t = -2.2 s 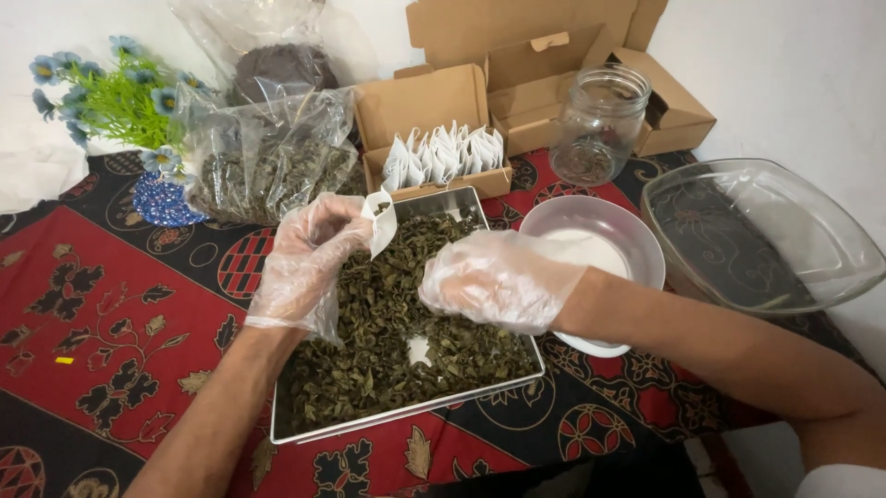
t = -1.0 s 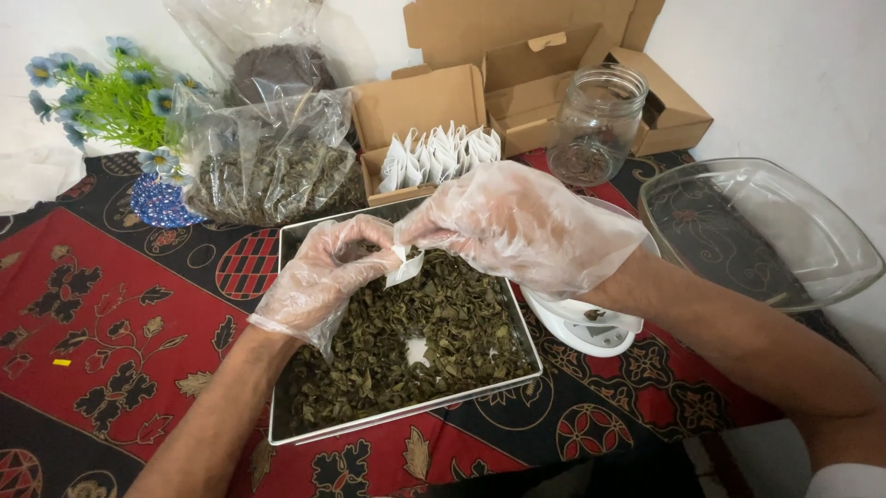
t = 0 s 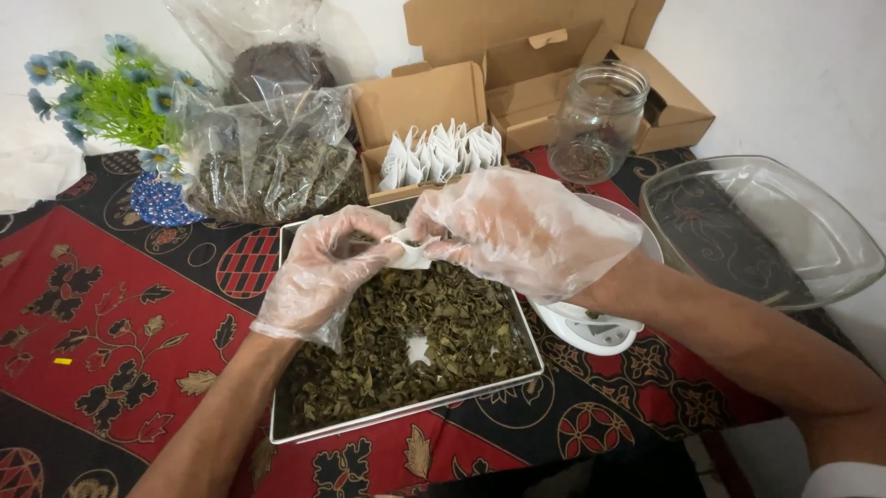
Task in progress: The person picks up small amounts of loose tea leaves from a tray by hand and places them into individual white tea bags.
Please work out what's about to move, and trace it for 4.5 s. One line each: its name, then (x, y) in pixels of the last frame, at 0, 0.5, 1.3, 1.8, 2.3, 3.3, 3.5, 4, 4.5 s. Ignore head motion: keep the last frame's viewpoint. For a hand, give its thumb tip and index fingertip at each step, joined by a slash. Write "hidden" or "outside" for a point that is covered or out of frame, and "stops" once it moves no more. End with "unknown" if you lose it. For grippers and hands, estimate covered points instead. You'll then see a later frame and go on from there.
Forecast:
small white tea bag: (408, 255) (411, 252) (405, 255) (415, 263) (384, 219) (385, 214) (386, 216) (390, 218) (403, 231)
left hand: (398, 253)/(397, 246) (397, 256)/(394, 249) (388, 250)/(399, 230) (407, 268)/(404, 259) (382, 232)/(378, 228) (387, 228)/(380, 221) (387, 229)/(380, 222) (390, 233)/(383, 227) (396, 240)/(393, 236)
right hand: (440, 249)/(421, 246) (485, 214)/(446, 211) (473, 203)/(444, 198) (445, 242)/(437, 243) (439, 237)/(421, 236) (473, 253)/(463, 251) (468, 260)/(457, 254) (459, 269)/(438, 274) (450, 258)/(430, 269)

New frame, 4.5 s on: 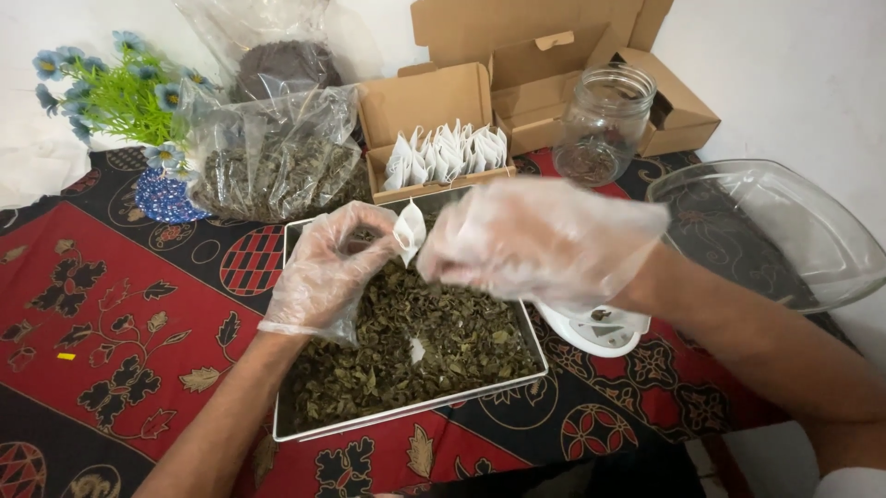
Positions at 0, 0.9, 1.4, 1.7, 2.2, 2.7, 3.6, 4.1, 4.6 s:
small white tea bag: (410, 231) (424, 262) (428, 250) (425, 258) (428, 264) (417, 248) (420, 259) (416, 271) (419, 237)
left hand: (403, 240)/(400, 236) (417, 264)/(413, 258) (408, 252)/(417, 236) (411, 254)/(408, 247) (414, 279)/(433, 254) (414, 278)/(409, 247) (404, 263)/(421, 239) (399, 251)/(421, 247) (407, 247)/(402, 240)
right hand: (457, 258)/(436, 270) (485, 201)/(454, 190) (459, 244)/(441, 246) (442, 249)/(438, 253) (470, 212)/(436, 218) (449, 222)/(420, 226) (460, 248)/(439, 227) (555, 237)/(463, 224) (496, 211)/(452, 196)

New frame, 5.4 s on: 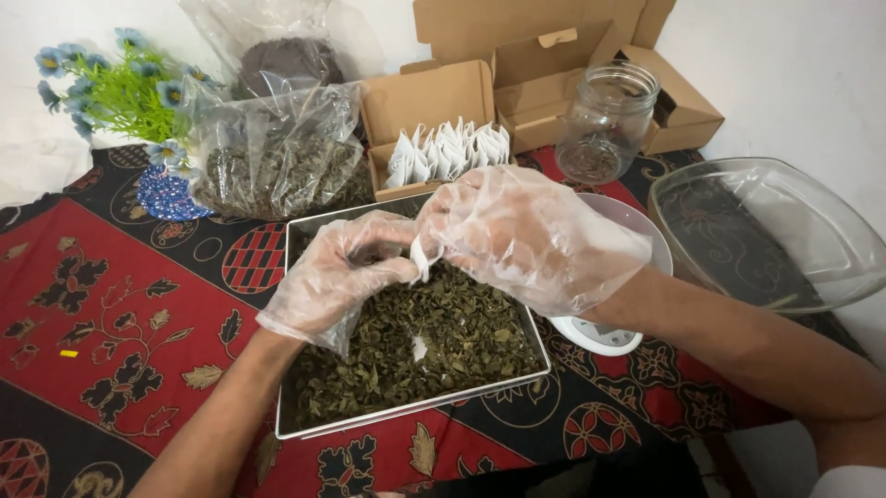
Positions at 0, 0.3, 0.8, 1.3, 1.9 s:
small white tea bag: (422, 256) (422, 258) (424, 258) (367, 202) (383, 213)
left hand: (415, 273)/(427, 245) (415, 263)/(416, 253) (415, 257)/(410, 253) (360, 203)/(358, 207) (389, 211)/(373, 210)
right hand: (499, 217)/(467, 205) (487, 211)/(456, 209) (521, 210)/(476, 208) (462, 247)/(433, 261) (487, 252)/(467, 253)

